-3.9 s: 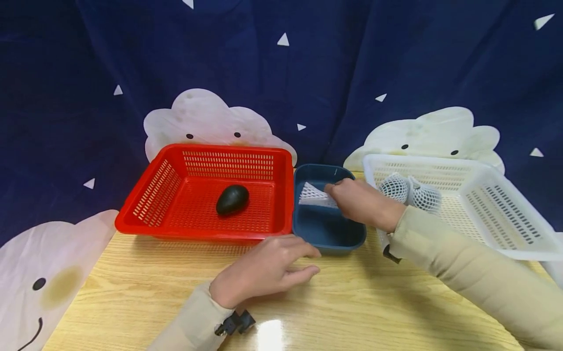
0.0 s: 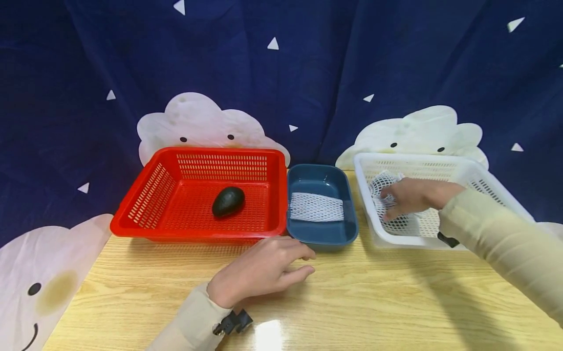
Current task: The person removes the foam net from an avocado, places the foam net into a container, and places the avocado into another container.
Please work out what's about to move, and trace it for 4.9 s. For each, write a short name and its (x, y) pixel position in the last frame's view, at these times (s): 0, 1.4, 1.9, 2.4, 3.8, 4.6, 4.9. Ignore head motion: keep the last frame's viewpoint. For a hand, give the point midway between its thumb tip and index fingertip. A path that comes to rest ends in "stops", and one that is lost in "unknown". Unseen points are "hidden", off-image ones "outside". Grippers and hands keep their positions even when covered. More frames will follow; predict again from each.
white foam net sleeve: (396, 221) (396, 221) (384, 214) (384, 214) (395, 210) (400, 204) (397, 206)
dark green avocado: (396, 221) (396, 221) (384, 214) (384, 214) (392, 209) (398, 203) (394, 205)

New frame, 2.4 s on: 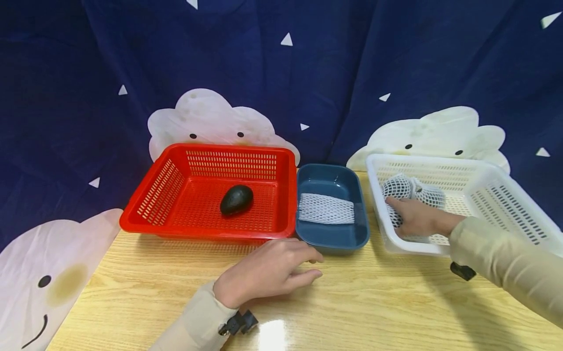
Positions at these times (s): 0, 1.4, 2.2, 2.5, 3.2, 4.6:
white foam net sleeve: (398, 218) (410, 215) (417, 209) (413, 211) (386, 227) (344, 284)
dark green avocado: (398, 218) (407, 214) (414, 208) (410, 210) (385, 227) (341, 284)
right hand: (393, 215) (401, 216) (406, 211) (401, 211) (377, 227) (331, 282)

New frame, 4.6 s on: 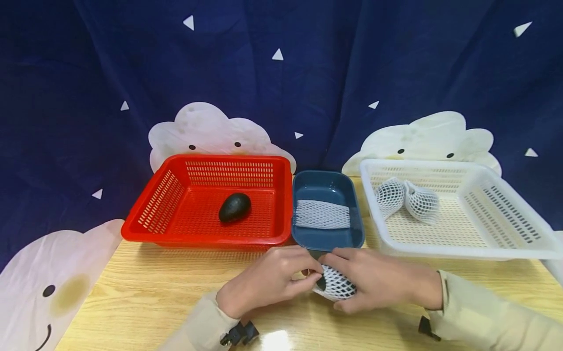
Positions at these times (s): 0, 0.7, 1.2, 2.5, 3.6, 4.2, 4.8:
white foam net sleeve: (337, 284) (330, 288) (327, 291) (327, 291) stops
dark green avocado: (334, 284) (328, 288) (324, 289) (323, 289) (321, 288) stops
left hand: (323, 277) (322, 279) (322, 284) (317, 285) (325, 288) stops
right hand: (327, 284) (320, 292) (317, 296) (323, 294) (336, 294) (336, 291) (332, 294)

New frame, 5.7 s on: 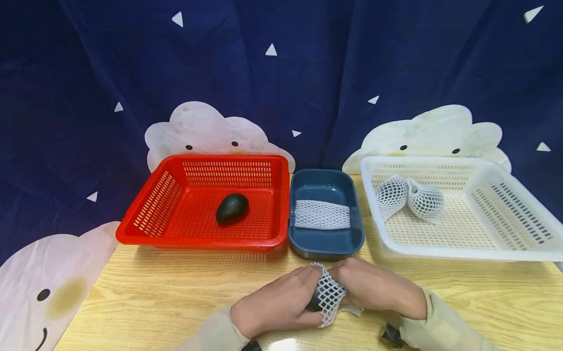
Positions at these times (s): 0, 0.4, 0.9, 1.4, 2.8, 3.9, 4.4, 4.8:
dark green avocado: (315, 295) (314, 295) (314, 295) (311, 295) (304, 289) (295, 279) (290, 264) (280, 253)
left hand: (327, 298) (325, 297) (324, 297) (324, 298) (316, 291) (308, 277) (302, 264) (294, 253)

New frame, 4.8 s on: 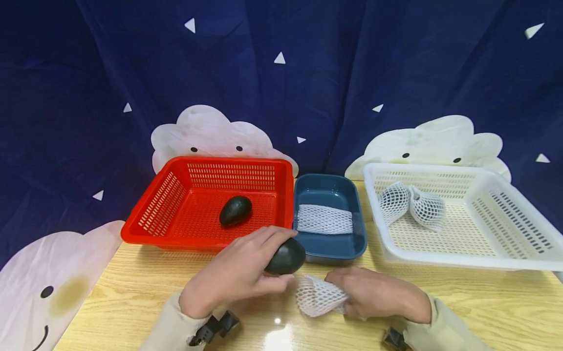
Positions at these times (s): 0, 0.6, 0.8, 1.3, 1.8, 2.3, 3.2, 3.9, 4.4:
dark green avocado: (285, 255) (274, 240) (270, 235) (258, 219) (252, 214) (249, 213) (247, 211) (244, 207) (248, 213)
left hand: (299, 256) (287, 239) (284, 233) (272, 217) (264, 211) (262, 210) (257, 212) (256, 209) (260, 217)
right hand: (338, 300) (329, 296) (326, 296) stops

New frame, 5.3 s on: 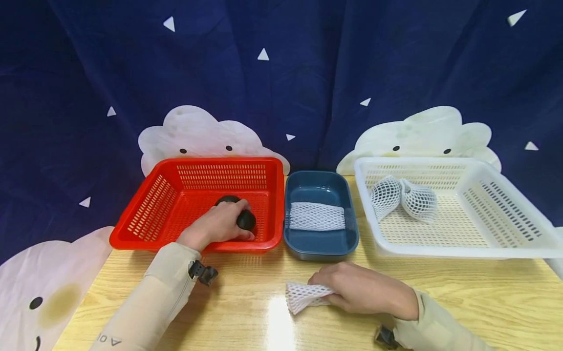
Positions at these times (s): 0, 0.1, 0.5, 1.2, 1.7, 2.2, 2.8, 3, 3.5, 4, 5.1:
white foam net sleeve: (311, 295) (311, 295) (311, 295) (311, 295) (311, 297) (311, 298) (311, 296) (312, 295) (313, 293) (316, 289) (327, 261)
dark green avocado: (243, 220) (242, 220) (242, 224) (241, 225) (239, 226) (235, 230) stops
left hand: (255, 223) (255, 224) (254, 228) (252, 227) (250, 224) (247, 216) (250, 216) (253, 218) (263, 227) (275, 236) (288, 252)
right hand: (318, 297) (318, 297) (318, 296) (318, 297) (319, 297) (319, 297) (319, 296) (318, 295) (319, 293) (322, 288) (336, 262)

